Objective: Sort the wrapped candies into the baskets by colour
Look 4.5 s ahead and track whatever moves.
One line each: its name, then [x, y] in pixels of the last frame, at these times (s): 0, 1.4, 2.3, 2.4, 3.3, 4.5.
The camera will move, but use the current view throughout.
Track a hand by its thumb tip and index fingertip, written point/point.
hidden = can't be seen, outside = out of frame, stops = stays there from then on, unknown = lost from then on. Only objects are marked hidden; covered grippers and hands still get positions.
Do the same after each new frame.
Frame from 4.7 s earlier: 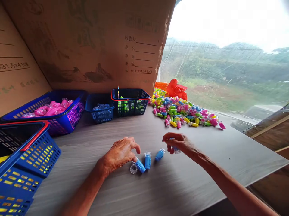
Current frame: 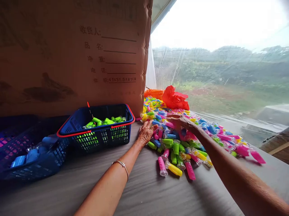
bunch of mixed-colour wrapped candies: [171, 144] [163, 179] outside outside outside outside
left hand: [156, 125]/[153, 120] [177, 165]/[171, 146] [134, 200]/[136, 171] [124, 201]/[127, 170] outside outside

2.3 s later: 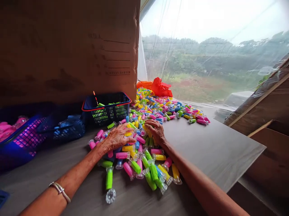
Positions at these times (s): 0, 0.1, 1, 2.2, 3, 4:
bunch of mixed-colour wrapped candies: [135, 150] [132, 153] [120, 158] [117, 152] stops
left hand: [134, 140]/[134, 130] [129, 141]/[129, 130] [116, 192]/[119, 183] [70, 176]/[79, 160] [70, 171]/[78, 165] [124, 176]/[130, 167]
right hand: [146, 124]/[144, 124] [141, 123]/[139, 123] [139, 165]/[137, 152] [133, 180]/[130, 171] [125, 127]/[122, 129] [121, 128]/[117, 128]

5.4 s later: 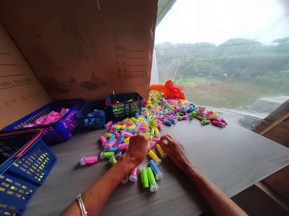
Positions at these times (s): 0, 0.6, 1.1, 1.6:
left hand: [149, 141]/[149, 144] [151, 144]/[150, 145] [73, 117]/[79, 121] [73, 118]/[67, 116]
right hand: [161, 142]/[159, 141] [161, 143]/[158, 141] [163, 142]/[162, 139] [158, 136]/[156, 135]

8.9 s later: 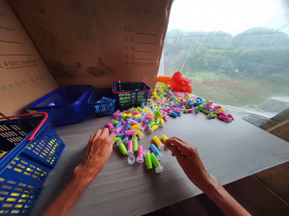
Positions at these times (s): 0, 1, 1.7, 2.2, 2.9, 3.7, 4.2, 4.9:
blue wrapped candy: [156, 151] [138, 120] hidden hidden hidden hidden hidden hidden
blue wrapped candy: hidden hidden [119, 125] [91, 91] hidden hidden hidden hidden
blue wrapped candy: hidden hidden hidden [145, 123] [109, 88] hidden hidden hidden
blue wrapped candy: hidden hidden hidden [116, 126] [116, 126] [98, 104] hidden hidden
left hand: [112, 140]/[116, 137] [116, 135]/[121, 132] [117, 127]/[119, 126] [94, 89]/[94, 92] [113, 122]/[115, 124] [99, 103]/[102, 105] [89, 106]/[93, 109] [115, 127]/[118, 128]
right hand: [169, 144]/[164, 147] [140, 123]/[138, 124] [145, 119]/[144, 121] [147, 124]/[144, 123] [111, 87]/[112, 86] [134, 121]/[129, 123] [123, 104]/[121, 104] [144, 121]/[137, 119]

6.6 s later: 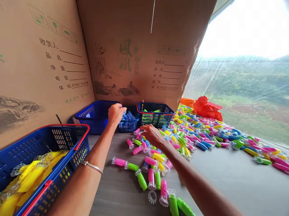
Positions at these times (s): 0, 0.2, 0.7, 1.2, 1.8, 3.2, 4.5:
pink wrapped candy: hidden [138, 132] [134, 112] [130, 116] hidden hidden hidden
blue wrapped candy: hidden hidden [146, 164] [146, 164] [146, 164] [139, 141] hidden
left hand: [126, 109]/[125, 108] [130, 127]/[130, 129] [133, 141]/[136, 141] [144, 149]/[149, 150] [138, 151]/[139, 155] [139, 140]/[138, 144] [136, 132]/[136, 131]
right hand: [144, 133]/[140, 132] [141, 135]/[139, 134] [135, 112]/[132, 109] [159, 147]/[149, 150] [137, 117]/[134, 114] [123, 115]/[125, 112] [169, 155]/[162, 154]

